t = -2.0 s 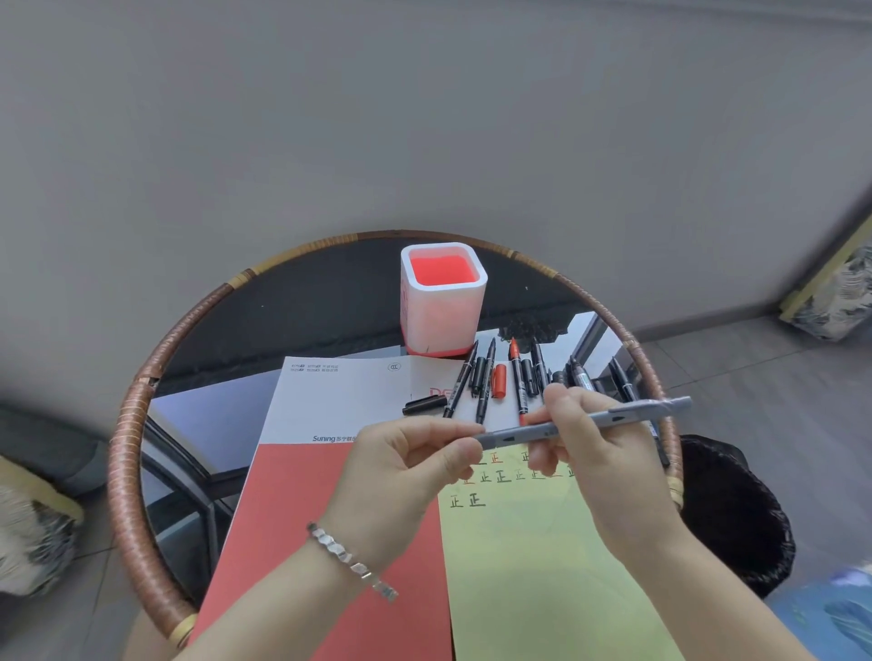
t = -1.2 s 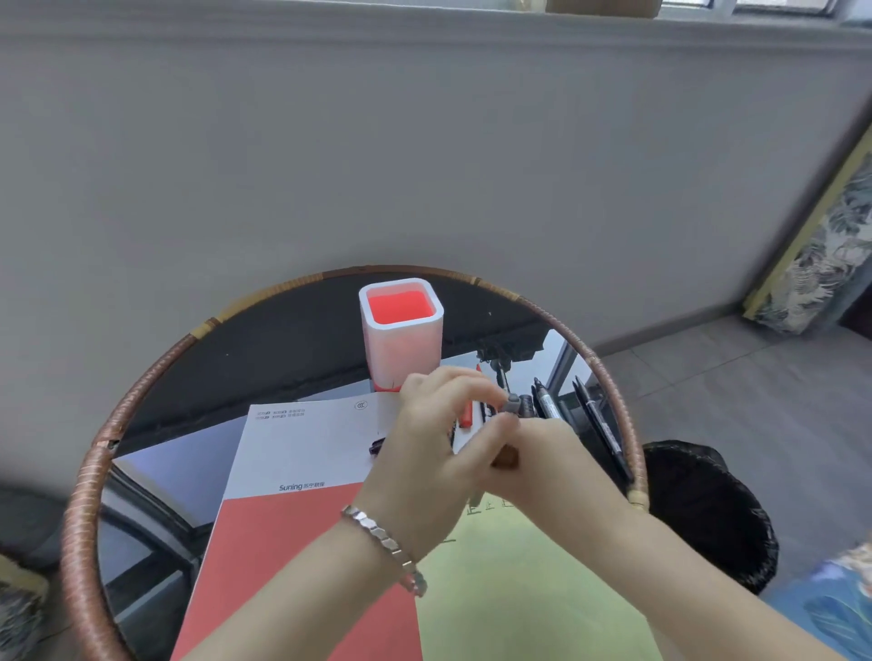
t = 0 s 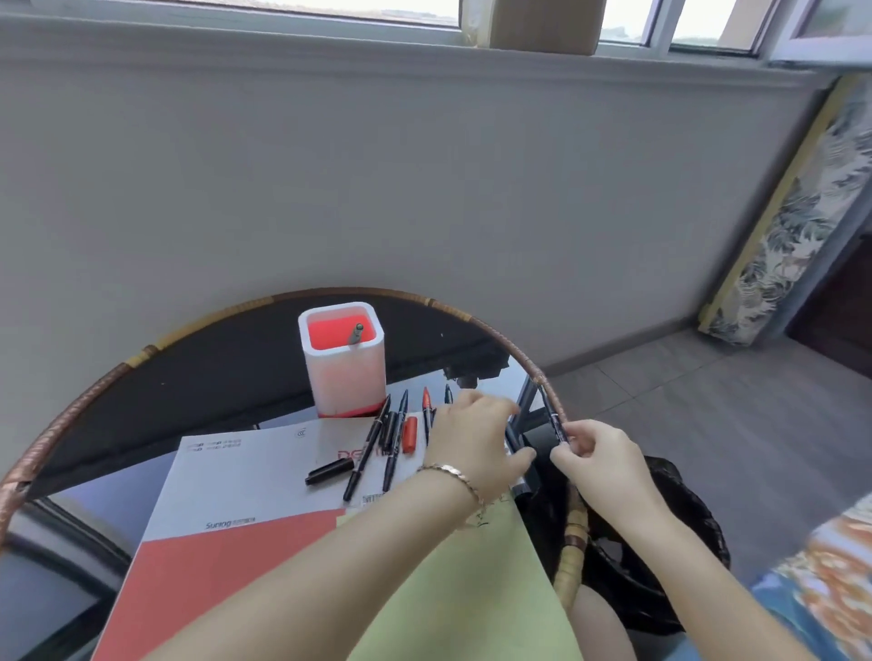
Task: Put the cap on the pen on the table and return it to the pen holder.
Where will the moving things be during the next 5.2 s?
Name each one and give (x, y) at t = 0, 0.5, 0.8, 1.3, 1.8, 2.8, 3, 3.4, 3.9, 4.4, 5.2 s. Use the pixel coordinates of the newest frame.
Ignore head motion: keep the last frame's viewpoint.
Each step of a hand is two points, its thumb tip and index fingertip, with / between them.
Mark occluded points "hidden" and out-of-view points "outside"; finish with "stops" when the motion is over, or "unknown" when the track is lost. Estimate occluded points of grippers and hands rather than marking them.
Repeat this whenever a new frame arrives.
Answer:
slim black pen: (556, 424) (566, 423) (515, 412) (430, 442) (435, 459) (312, 332) (319, 328) (323, 345) stops
black pen cap: hidden (504, 414) (391, 385) (345, 422) (373, 441) (272, 327) (299, 300) (317, 333) stops
thick gray marker: (519, 457) (519, 457) (519, 457) (519, 457) (519, 457) (546, 439) (542, 436) (541, 439) (562, 456) (470, 470) (434, 491)
thick black marker cap: (468, 432) (468, 432) (468, 432) (468, 432) (468, 432) (468, 432) (468, 432) (468, 432) (479, 412) (377, 458) (366, 480)
left hand: (533, 438)/(519, 402) (518, 405)/(523, 402) (370, 354)/(395, 373) (332, 405)/(341, 408) (378, 426)/(380, 426) (284, 318)/(291, 302) (308, 297)/(318, 274) (409, 381)/(424, 358) (497, 402)/(495, 383) (369, 435)/(378, 449) (365, 458)/(374, 485)
right hand: (554, 447)/(545, 432) (568, 453)/(559, 430) (526, 438)/(513, 410) (431, 452)/(428, 456) (421, 466)/(418, 462) (535, 449)/(528, 426) (538, 449)/(533, 415) (533, 447)/(521, 416) (558, 465)/(541, 435) (455, 489)/(454, 465) (414, 516)/(408, 488)

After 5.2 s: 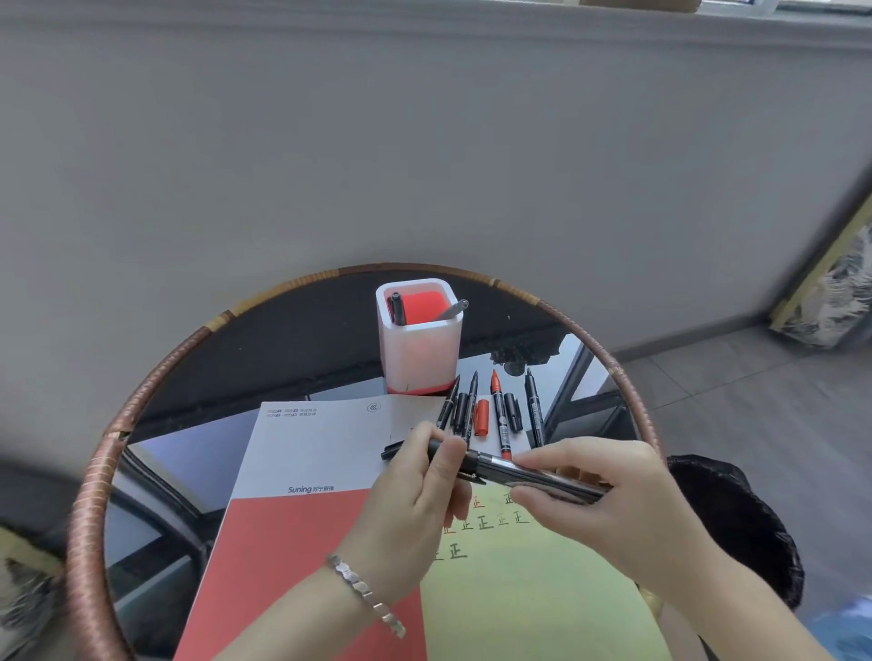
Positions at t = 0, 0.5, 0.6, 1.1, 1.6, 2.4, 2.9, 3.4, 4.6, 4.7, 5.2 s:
thick gray marker: (529, 478) (501, 464) (501, 451) (710, 430) hidden hidden hidden hidden hidden hidden hidden
thick black marker cap: (455, 459) (446, 436) (441, 425) (699, 405) hidden hidden hidden hidden hidden hidden hidden
slim black pen: (534, 410) (534, 410) (534, 410) (534, 410) (534, 410) (620, 420) (575, 410) (531, 445) (429, 278) (421, 285) (433, 316)
black pen cap: (512, 413) (512, 413) (512, 413) (515, 419) (517, 423) (510, 386) (440, 395) (441, 401) (406, 251) (416, 267) (440, 309)
red and black pen: (500, 420) (500, 420) (500, 420) (500, 420) (500, 420) (500, 420) (500, 420) (500, 420) (500, 420) (500, 420) (544, 402)
left hand: (459, 437)/(460, 465) (463, 419)/(459, 436) (461, 408)/(458, 427) (542, 407)/(537, 382) (518, 410)/(526, 387) (504, 381)/(502, 363) (440, 383)/(432, 360) (447, 389)/(435, 371) (418, 256)/(414, 236) (423, 271)/(420, 253) (487, 420)/(503, 388)
right hand: (512, 502)/(506, 473) (480, 479)/(483, 468) (475, 462)/(472, 453) (698, 430)/(700, 417) (716, 442)/(700, 428) (612, 420)/(612, 401) (575, 420)/(554, 394) (515, 451)/(503, 431) (491, 432)/(503, 401) (488, 434)/(501, 400) (546, 435)/(546, 446)

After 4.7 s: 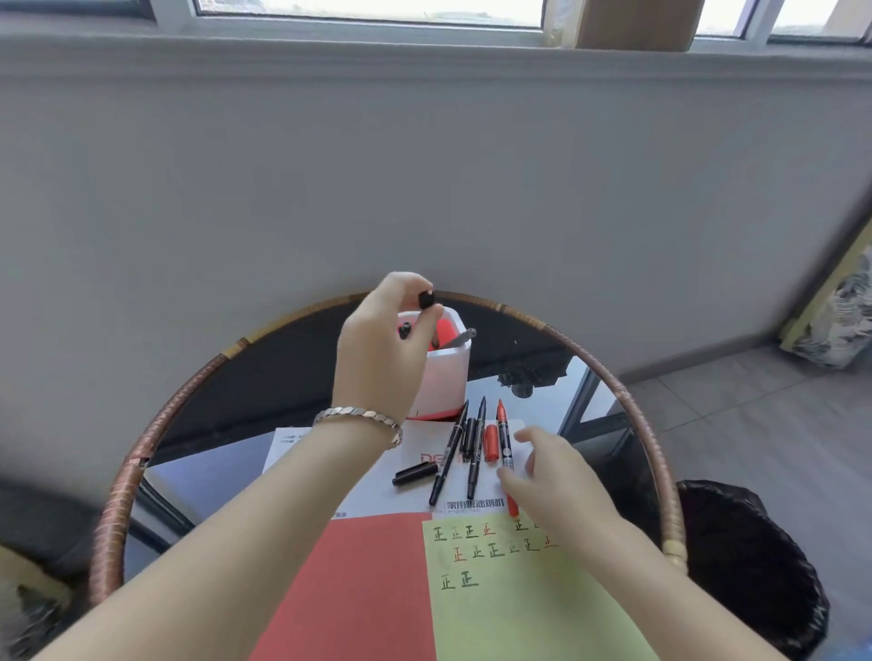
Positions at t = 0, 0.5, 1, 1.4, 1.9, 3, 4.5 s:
slim black pen: (432, 316) (442, 343) stops
black pen cap: (426, 298) (449, 336) stops
red and black pen: (505, 454) (549, 429) (575, 437) (549, 452) (537, 468) (527, 471) (404, 339)
red pen cap: (490, 443) (495, 440) (493, 424) (434, 431) (442, 431) (484, 449) (400, 328)
slim black pen: (476, 450) (476, 450) (476, 450) (476, 450) (476, 450) (476, 450) (586, 449)
left hand: (433, 303)/(430, 287) (496, 445)/(511, 413) (491, 394)/(507, 405) (436, 418)/(447, 422) (441, 421)/(456, 424) (499, 445)/(501, 441) (476, 499)/(474, 462)
right hand: (497, 458)/(510, 424) (554, 459)/(555, 470) (590, 460)/(590, 472) (550, 463)/(550, 461) (547, 483)/(537, 467) (539, 486)/(540, 487) (585, 455)/(576, 444)

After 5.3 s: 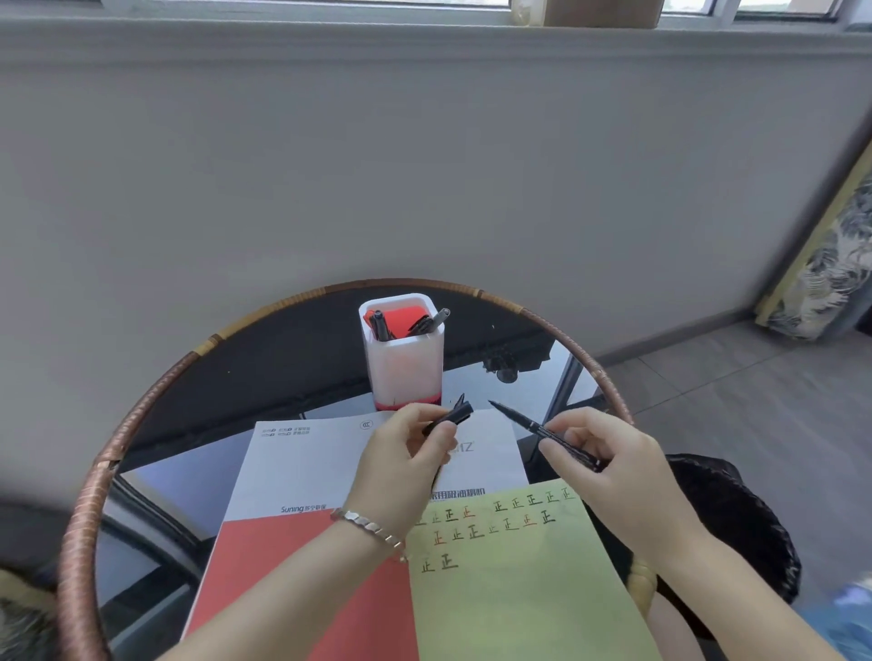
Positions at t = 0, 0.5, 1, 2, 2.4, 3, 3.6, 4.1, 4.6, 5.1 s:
slim black pen: (546, 436) (524, 469) (497, 473) (318, 319) (356, 326) (392, 333) stops
black pen cap: (451, 417) (446, 457) (432, 464) (276, 311) (383, 307) (386, 321) stops
slim black pen: (436, 414) (436, 414) (436, 414) (446, 449) (495, 419) (500, 449) (500, 430) (492, 448) (485, 457) (422, 411)
black pen cap: (387, 466) (387, 466) (387, 466) (387, 466) (387, 466) (397, 460) (401, 410) (399, 421) (417, 446) (381, 384)
left hand: (453, 417)/(464, 416) (452, 453)/(463, 454) (450, 465)/(460, 468) (299, 300)/(300, 296) (396, 298)/(396, 285) (413, 440)/(408, 428) (406, 395)/(419, 402) (410, 405)/(419, 418) (445, 429)/(447, 457) (430, 372)/(431, 392)
right hand: (540, 444)/(540, 440) (519, 471)/(512, 468) (490, 477)/(478, 459) (437, 442)/(443, 432) (498, 429)/(485, 411) (504, 458)/(496, 448) (509, 443)/(496, 441) (507, 464)/(485, 446) (475, 466)/(471, 445) (447, 437)/(438, 426)

